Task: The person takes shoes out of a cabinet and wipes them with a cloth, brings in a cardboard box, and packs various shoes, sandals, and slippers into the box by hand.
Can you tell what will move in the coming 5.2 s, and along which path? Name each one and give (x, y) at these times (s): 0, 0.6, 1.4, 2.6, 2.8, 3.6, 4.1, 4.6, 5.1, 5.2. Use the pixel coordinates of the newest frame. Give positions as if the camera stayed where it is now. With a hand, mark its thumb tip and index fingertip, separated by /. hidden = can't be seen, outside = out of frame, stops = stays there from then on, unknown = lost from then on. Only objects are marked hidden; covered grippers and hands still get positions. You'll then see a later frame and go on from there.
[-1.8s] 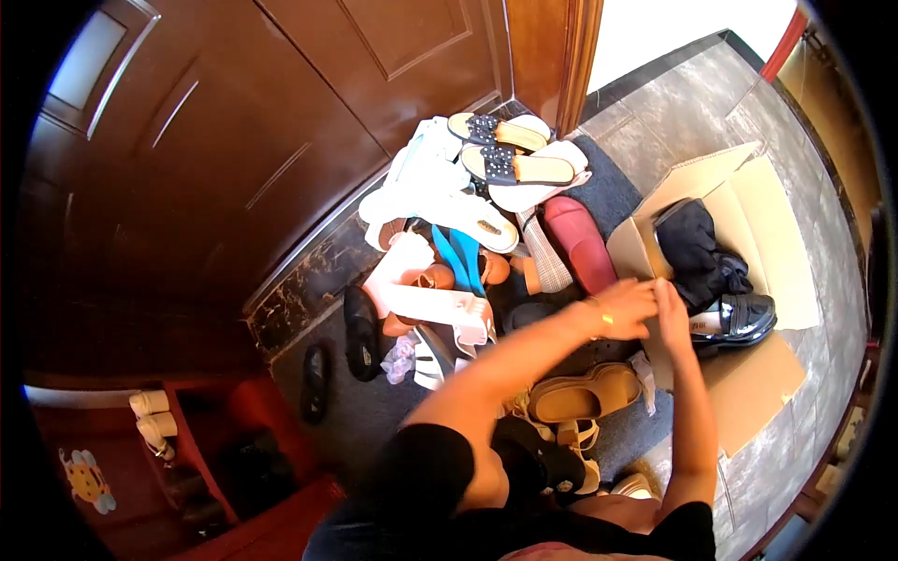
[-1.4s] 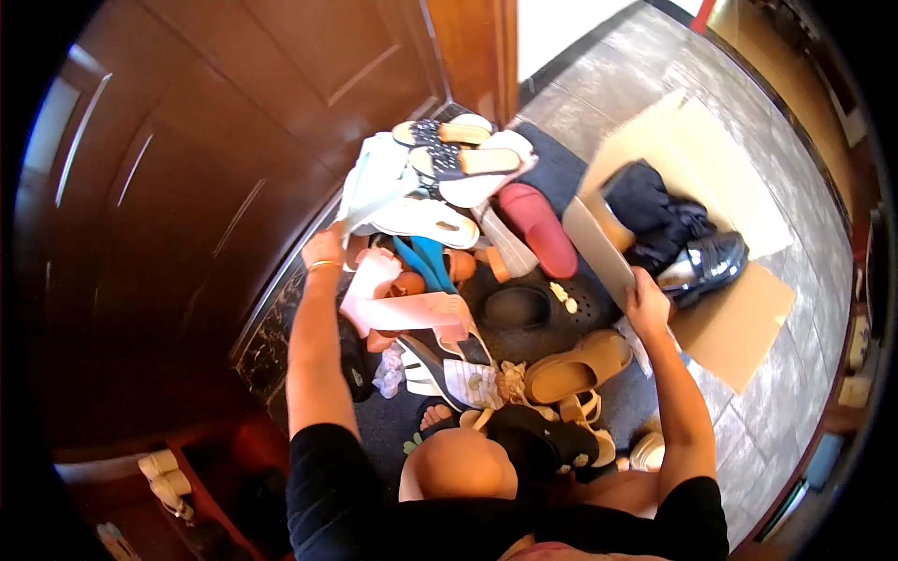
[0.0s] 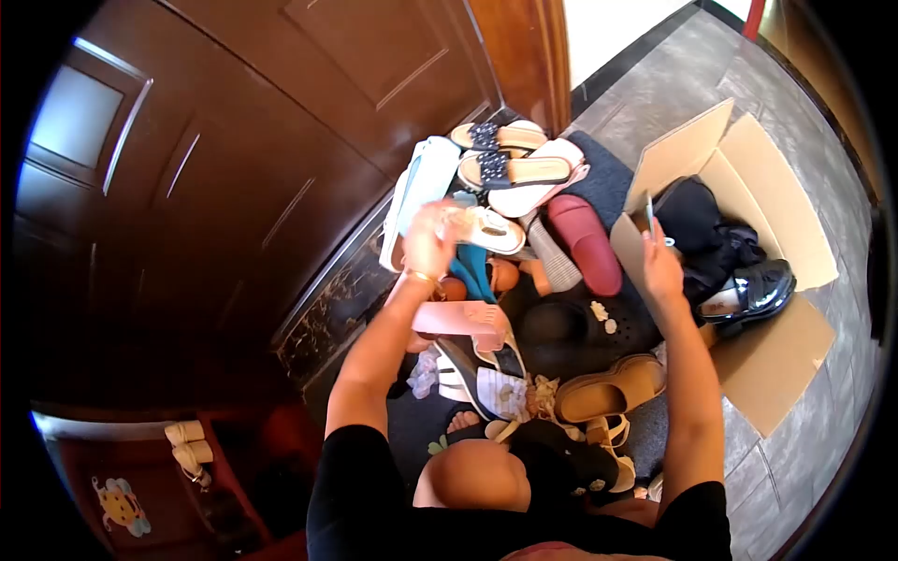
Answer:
light blue shoe stacker: (428, 178) (426, 175) (738, 331) (702, 342) stops
white canvas sneaker: (487, 229) (487, 229) (705, 236) (691, 280) (701, 271) (678, 264) (735, 263) (708, 233) (709, 264) (710, 264)
white canvas sneaker: hidden hidden hidden (475, 225) (479, 228) (677, 208) (697, 294) (687, 284) stops
left hand: (455, 228)/(447, 208) (411, 216)/(395, 210) (747, 302)/(759, 300) (496, 241)/(500, 214) (499, 251)/(504, 222) (700, 186)/(707, 159) (690, 312)/(707, 281) (716, 321)/(684, 297) (682, 335)/(691, 310) (641, 284)/(659, 264)
right hand: (645, 236)/(655, 220) (626, 236)/(668, 222) (647, 412)/(643, 389) (704, 332)/(711, 295) (715, 303)/(719, 276) (704, 328)/(698, 303) (757, 343)/(759, 329) (741, 283)/(739, 232) (726, 265)/(728, 253) (720, 269)/(723, 247)

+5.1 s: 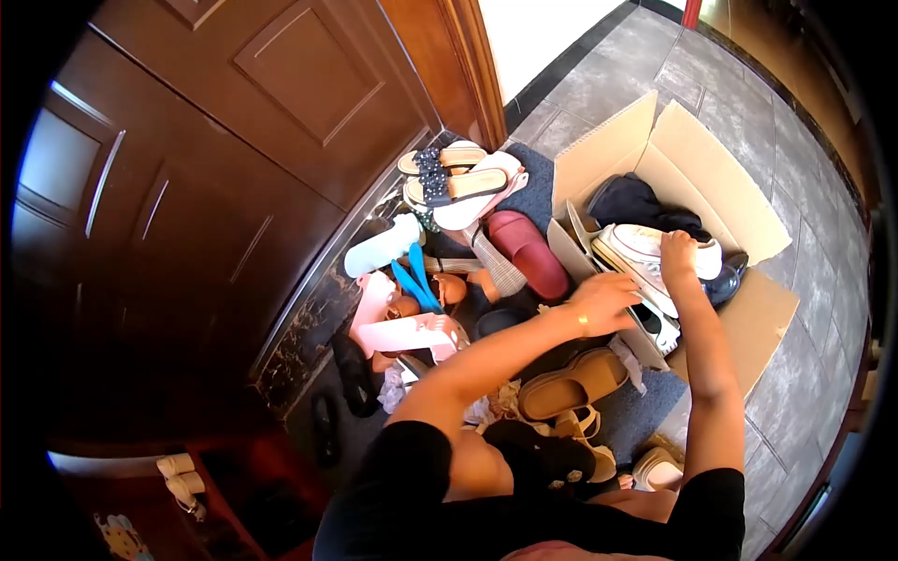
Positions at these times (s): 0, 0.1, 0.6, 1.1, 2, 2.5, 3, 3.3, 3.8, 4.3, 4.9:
black polka-dot slide sandal: (455, 187) (455, 187) (462, 186) (550, 117) (648, 205) (648, 205) (648, 205) (648, 200) (629, 196) stops
black polka-dot slide sandal: (442, 160) (442, 160) (442, 160) (444, 162) (446, 165) (548, 125) (645, 167) (628, 169) stops
pale pink shoe stacker: (478, 196) (478, 196) (478, 196) (478, 196) (478, 196) (478, 196) (478, 196) (478, 196) (478, 196) (481, 191) (450, 115)
left hand: (627, 318)/(632, 293) (572, 276)/(587, 255) (433, 190)/(448, 174) (487, 126)/(474, 105) (422, 167)/(413, 162) (483, 146)/(493, 128) (665, 191)/(692, 183) (635, 212)/(656, 205) (636, 212)/(643, 195) (442, 196)/(442, 203) (392, 143)/(398, 133)
right hand: (670, 247)/(671, 236) (662, 251)/(662, 230) (590, 286)/(605, 267) (598, 286)/(609, 271) (598, 280)/(608, 263) (603, 287)/(611, 273) (610, 288)/(615, 275) (610, 289)/(613, 275) (605, 285)/(610, 272) (599, 283)/(607, 265) (606, 289)/(612, 275)

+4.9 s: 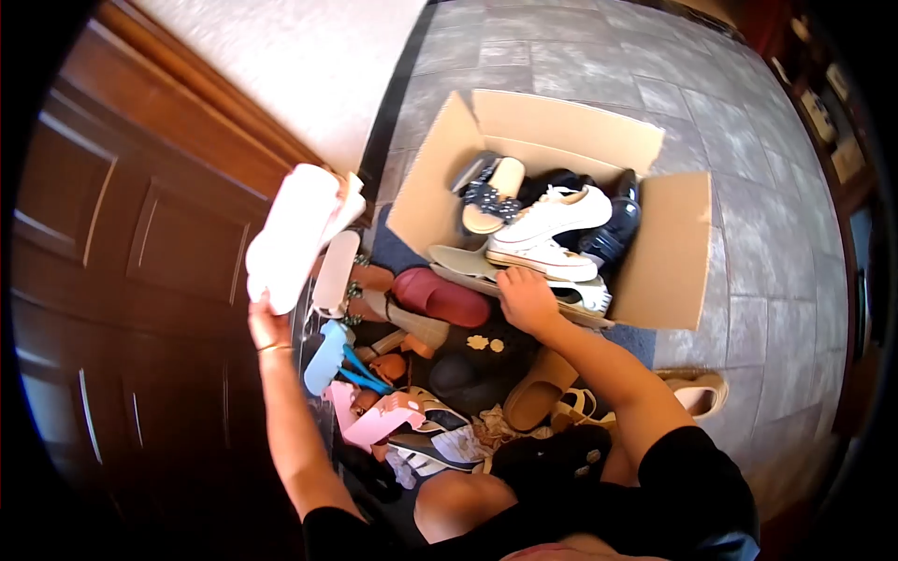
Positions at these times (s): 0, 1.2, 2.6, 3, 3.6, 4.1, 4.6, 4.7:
pale pink shoe stacker: (297, 236) (522, 160) stops
cream shoe stacker: (335, 272) (334, 271) (468, 216) (443, 232) (463, 243) (454, 245) (448, 228) (453, 232)
pair of green polka-dot sandals: (362, 285) (362, 285) (362, 285) (362, 285) (357, 287) (350, 288) (265, 280) (271, 254)
left hand: (267, 286)/(269, 274) (320, 290)/(308, 308) (517, 234)/(511, 220) (491, 250)/(500, 237) (306, 277)/(303, 298) (321, 278)/(319, 275) (225, 282)/(215, 268) (208, 260)/(203, 239)
right hand: (508, 296)/(505, 281) (497, 295)/(494, 275) (535, 273)/(546, 241) (472, 288)/(470, 252) (461, 276)/(476, 268) (457, 274)/(474, 263) (478, 288)/(490, 250) (497, 271)/(493, 244)

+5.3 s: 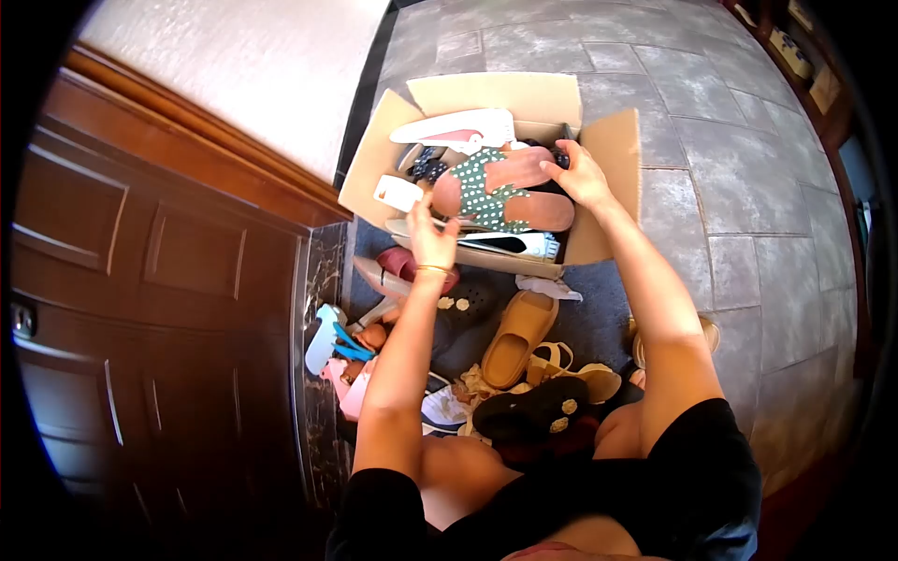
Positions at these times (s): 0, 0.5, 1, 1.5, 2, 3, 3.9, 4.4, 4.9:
pair of green polka-dot sandals: (501, 191) (479, 212) (477, 215) (449, 225) (463, 220) stops
pink shoe stacker: (349, 386) (349, 386) (349, 386) (349, 386) (346, 381) (351, 377) (382, 242) (523, 107) (512, 127)
left hand: (455, 223)/(428, 193) (462, 285)/(450, 257) (424, 323)/(422, 306) (366, 387)/(350, 368) (338, 397)/(332, 392) (343, 376)/(339, 366) (374, 323)/(348, 291) (439, 333)/(421, 294) (412, 324)/(392, 291)
right hand: (545, 164)/(562, 145) (459, 205)/(458, 186) (515, 222)/(515, 198) (471, 212)/(444, 202) (481, 177)/(465, 162) (411, 351)/(385, 347) (432, 239)/(421, 210) (555, 83)/(545, 64) (503, 151)/(509, 111)

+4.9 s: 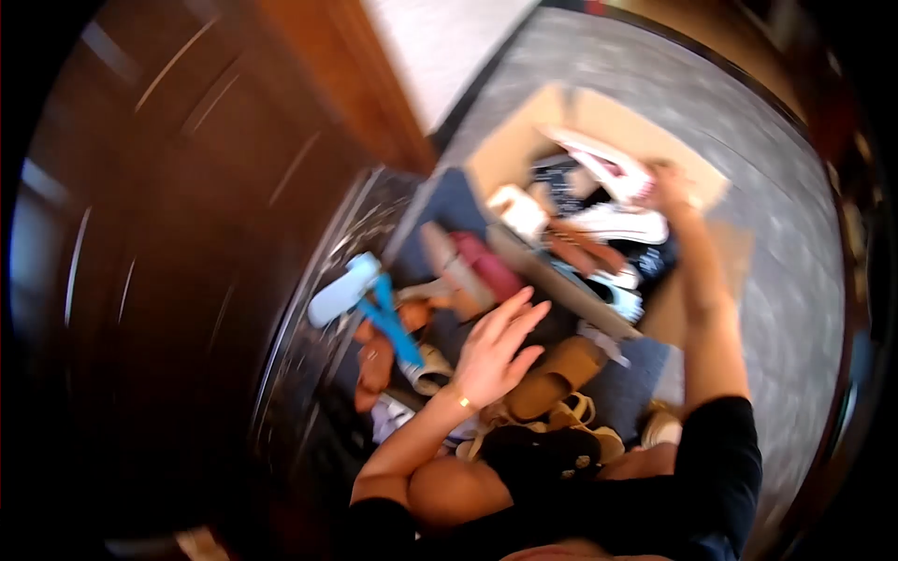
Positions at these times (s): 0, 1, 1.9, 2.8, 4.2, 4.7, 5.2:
pink shoe stacker: (651, 187) (667, 198) stops
light blue shoe stacker: hidden (346, 297) (713, 217) (726, 173) (692, 231) stops
pair of blue insoles: (389, 320) (389, 320) (389, 320) (389, 320) (478, 327) (693, 238) (676, 270)
left hand: (532, 347)/(536, 305) (349, 338)/(325, 315) (560, 367)/(542, 306) (564, 358)/(561, 311) (437, 363)/(453, 338) (544, 358)/(555, 318) (425, 339)/(423, 324)
right hand: (636, 204)/(656, 171) (515, 375)/(486, 347) (729, 211)/(751, 203) (710, 188)/(741, 174) (533, 393)/(523, 341) (677, 259)/(675, 254) (644, 305)/(645, 300)

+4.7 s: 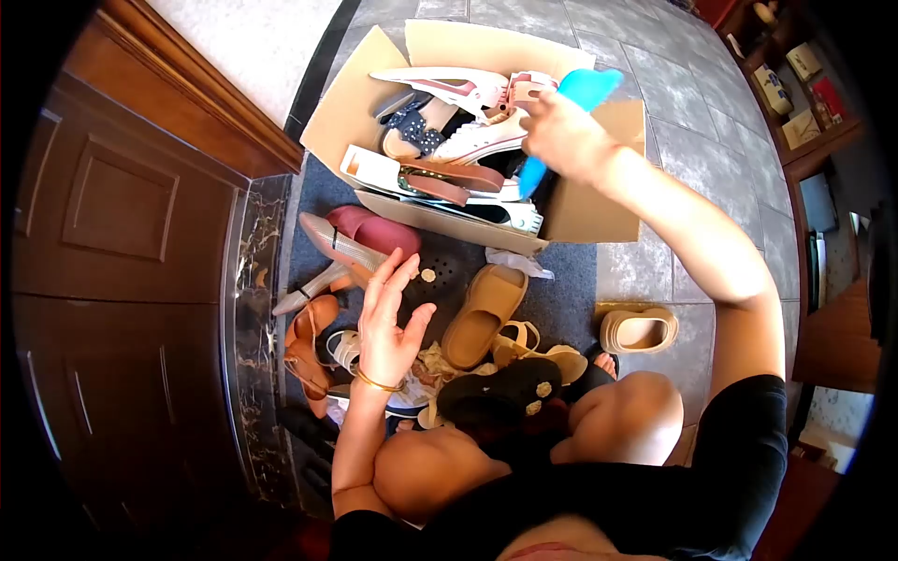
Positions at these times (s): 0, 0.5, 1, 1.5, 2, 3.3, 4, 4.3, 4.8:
pair of blue insoles: (564, 123) (568, 165) (549, 182) stops
tan heeled sandal: (313, 320) (313, 320) (313, 320) (313, 320) (314, 302) (447, 154) (442, 147) stops
tan heeled sandal: (306, 370) (306, 370) (306, 370) (306, 370) (306, 370) (284, 359) (429, 98) (406, 122) (406, 124)
left hand: (427, 306)/(415, 261) (320, 329)/(312, 314) (331, 376)/(279, 373) (297, 370)/(267, 365) (345, 312)/(332, 308) (303, 351)/(295, 356) (426, 324)/(415, 280) (405, 315)/(389, 273) (349, 296)/(332, 272)
right hand: (550, 150)/(547, 146) (546, 212)/(545, 205) (458, 289)/(444, 276) (466, 344)/(449, 335) (402, 293)/(400, 289) (413, 220)/(396, 190) (487, 145)/(482, 98) (460, 144)/(437, 108) (468, 147)/(435, 107)

